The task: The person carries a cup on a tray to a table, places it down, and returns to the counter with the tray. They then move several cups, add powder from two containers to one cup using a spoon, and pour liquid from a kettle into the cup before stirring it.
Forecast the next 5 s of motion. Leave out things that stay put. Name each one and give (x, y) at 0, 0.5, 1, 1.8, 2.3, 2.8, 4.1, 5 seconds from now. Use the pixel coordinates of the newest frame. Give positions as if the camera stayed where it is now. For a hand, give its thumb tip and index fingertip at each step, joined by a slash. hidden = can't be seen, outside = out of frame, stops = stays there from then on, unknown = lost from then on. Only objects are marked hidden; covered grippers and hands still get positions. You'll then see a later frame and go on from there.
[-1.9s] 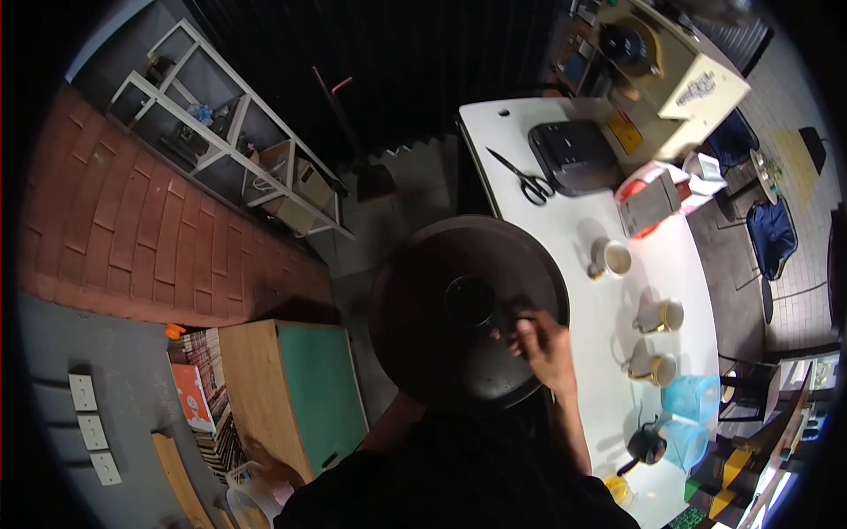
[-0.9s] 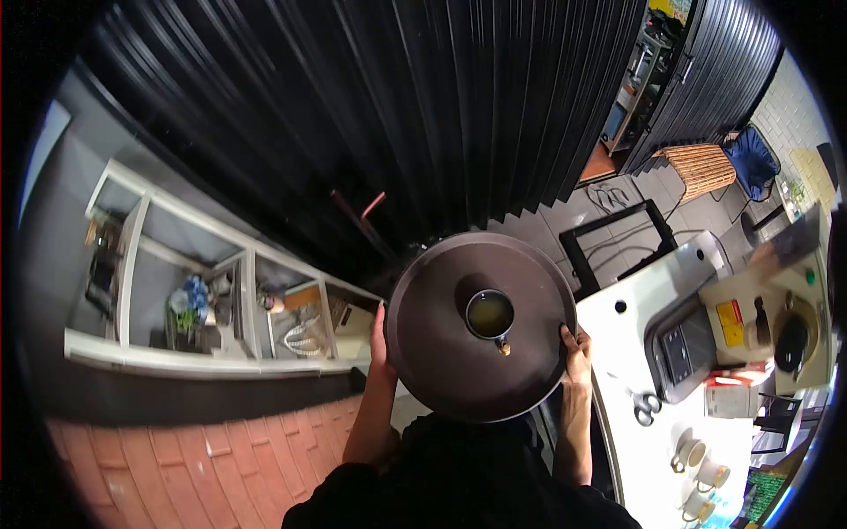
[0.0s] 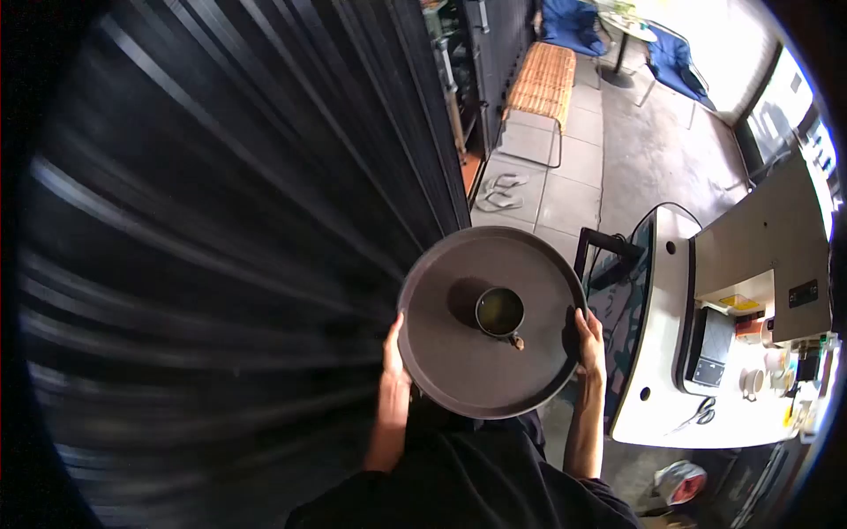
round dark brown tray: (491, 323) (525, 223) (571, 136) (628, 74) (639, 57) (641, 39) (621, 22) (618, 22)
left hand: (400, 313)/(420, 306) (446, 187)/(464, 188) (512, 101)/(525, 108) (592, 46)/(600, 55) (607, 36)/(613, 43) (612, 23)/(617, 29) (605, 14)/(605, 20) (606, 14)/(606, 20)
right hand: (580, 306)/(574, 303) (601, 230)/(597, 229) (628, 158)/(623, 158) (666, 97)/(663, 97) (672, 73)/(669, 75) (669, 49)/(666, 50) (632, 33)/(633, 29) (637, 37)/(638, 32)

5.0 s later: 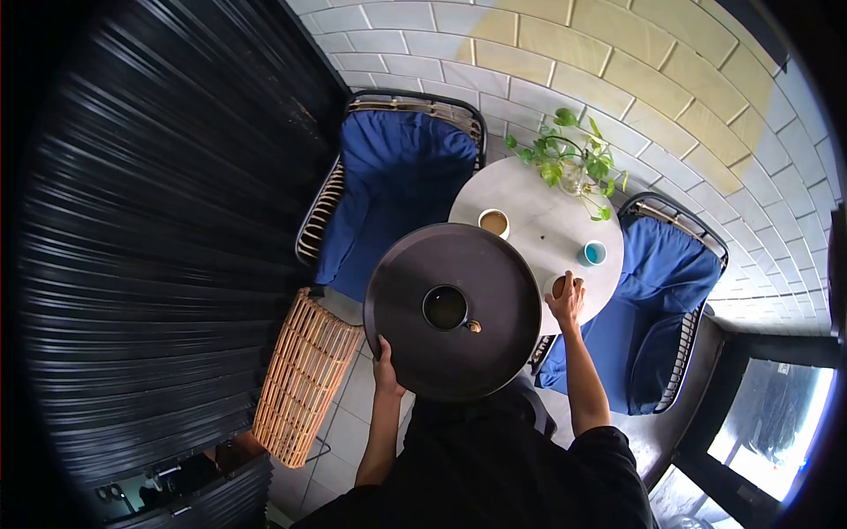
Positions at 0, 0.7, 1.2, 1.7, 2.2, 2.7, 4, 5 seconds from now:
round dark brown tray: (453, 312) (454, 317) (456, 320) (428, 331) (426, 334) (435, 330) (485, 342) (522, 528)
black cup with wooden handle: (446, 308) (446, 308) (450, 314) (531, 287) (518, 286) (519, 285) hidden (527, 291)
white mug of amber tea: (562, 287) (577, 290) (577, 290) (577, 290) (577, 290) (577, 290) (570, 361) outside
right hand: (547, 295)/(568, 268) (516, 296)/(531, 268) (457, 335)/(451, 285) (524, 303)/(541, 259) (511, 297)/(530, 265) (512, 297)/(534, 265) (554, 369)/(596, 345) outside

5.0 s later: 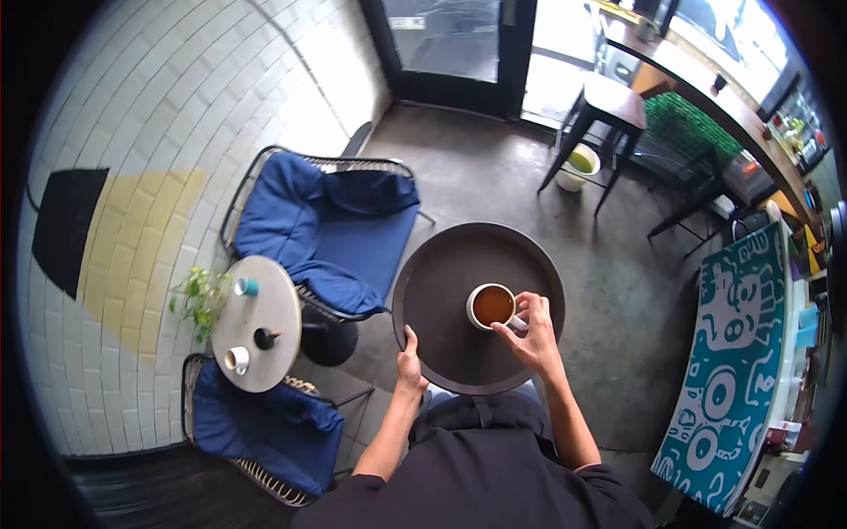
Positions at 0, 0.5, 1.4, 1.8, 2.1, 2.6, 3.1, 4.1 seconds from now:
round dark brown tray: (478, 308) (598, 257) (572, 183) (578, 200) (596, 209) (603, 207) (605, 205) (600, 229)
white mug of amber tea: (491, 307) (630, 243) (635, 142) (600, 150) (594, 155) (598, 158) (599, 147) (601, 160)
left hand: (407, 326)/(423, 319) (546, 250)/(552, 252) (535, 182)/(535, 193) (561, 219)/(559, 227) (582, 235)/(584, 242) (590, 228)/(589, 237) (593, 227)/(592, 237) (595, 266)/(593, 267)
right hand: (492, 323)/(516, 296) (638, 254)/(633, 266) (645, 152)/(641, 160) (606, 155)/(607, 163) (598, 158)/(599, 164) (595, 156)/(599, 161) (596, 154)/(598, 156) (609, 154)/(617, 165)

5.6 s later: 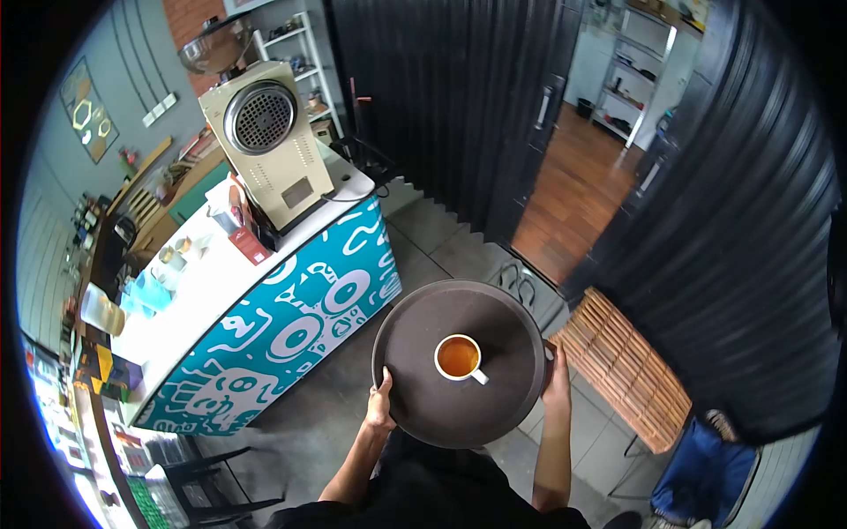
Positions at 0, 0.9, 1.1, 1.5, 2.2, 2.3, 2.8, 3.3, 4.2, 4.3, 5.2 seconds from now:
round dark brown tray: (459, 364) (443, 180) (439, 162) (424, 122) (369, 99) (361, 95) (318, 106) (280, 121) (214, 169) (211, 174) (197, 178)
left hand: (387, 366)/(400, 363) (390, 179)/(398, 187) (391, 171)/(397, 180) (386, 133)/(392, 139) (336, 117)/(343, 122) (330, 112)/(338, 115) (297, 125)/(303, 127) (274, 140)/(278, 145) (203, 188)/(205, 191) (200, 192)/(202, 196) (187, 204)/(191, 211)
right hand: (556, 340)/(540, 338) (506, 168)/(491, 171) (494, 141)/(479, 145) (461, 101)/(450, 111) (397, 80)/(388, 85) (389, 76)/(380, 82) (333, 86)/(329, 95) (283, 109)/(281, 119) (227, 155)/(228, 160) (224, 159)/(227, 162) (208, 159)/(209, 157)

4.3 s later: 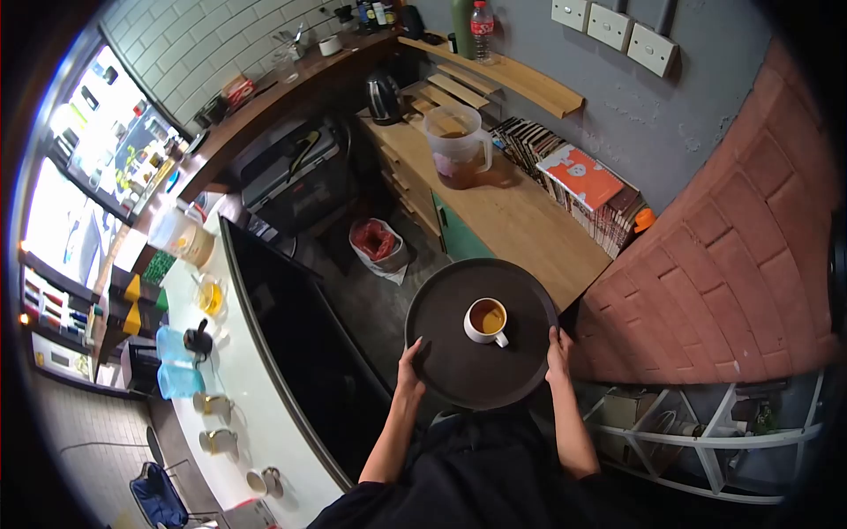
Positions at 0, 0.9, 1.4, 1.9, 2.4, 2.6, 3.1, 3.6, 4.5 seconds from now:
round dark brown tray: (482, 333) (515, 241) (521, 236) (517, 233) (517, 233) (517, 233) hidden hidden hidden
white mug of amber tea: (486, 320) (486, 320) (523, 192) (502, 197) (305, 325) (275, 409) (246, 442) (235, 445) (232, 463)
left hand: (417, 337)/(424, 330) (462, 234)/(458, 241) (471, 223)/(464, 234) (423, 269)/(432, 277) (344, 391)/(353, 383) (328, 436)/(331, 425) (291, 466)/(289, 465) (270, 469)/(273, 473) (270, 483)/(275, 477)
right hand: (553, 324)/(547, 332) (567, 254)/(574, 251) (528, 232)/(523, 243) (522, 231)/(515, 240) (361, 302)/(371, 315) (313, 375)/(325, 386) (269, 419)/(287, 421) (251, 429)/(269, 426) (243, 450)/(259, 449)

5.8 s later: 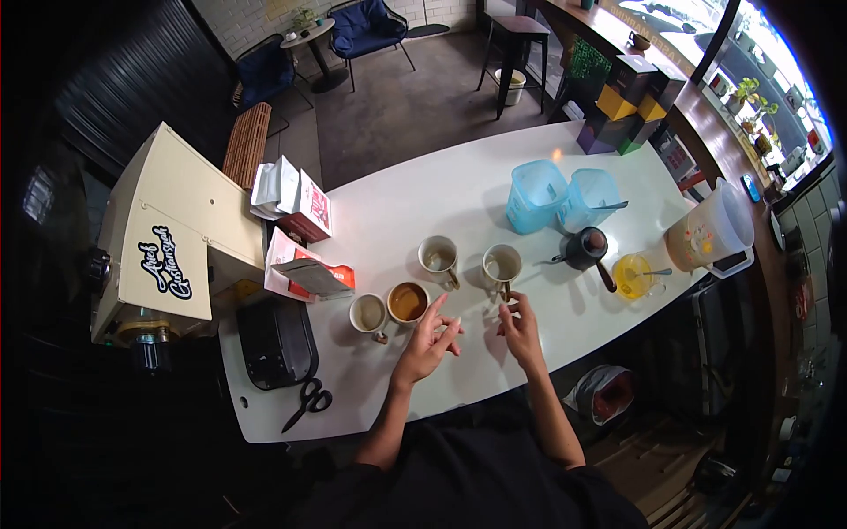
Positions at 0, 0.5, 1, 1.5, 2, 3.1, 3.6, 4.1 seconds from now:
pale mug with gold handle: (438, 257) (438, 257) (441, 269) (446, 275) stops
pale mug with gold handle: (502, 264) (499, 264) (491, 257) (483, 261) stops
left hand: (456, 322)/(445, 293) (466, 288)/(455, 278) (469, 303)/(461, 293) (478, 307)/(470, 297) (476, 309)/(469, 296) (551, 333)/(555, 327) (604, 279)/(600, 278) (597, 286)/(594, 286)
right hand: (502, 302)/(505, 293) (501, 295)/(503, 294) (496, 289)/(498, 284) (492, 291)/(495, 288) (489, 291)/(494, 290) (627, 325)/(624, 333) (652, 281)/(658, 278) (652, 273)/(655, 285)

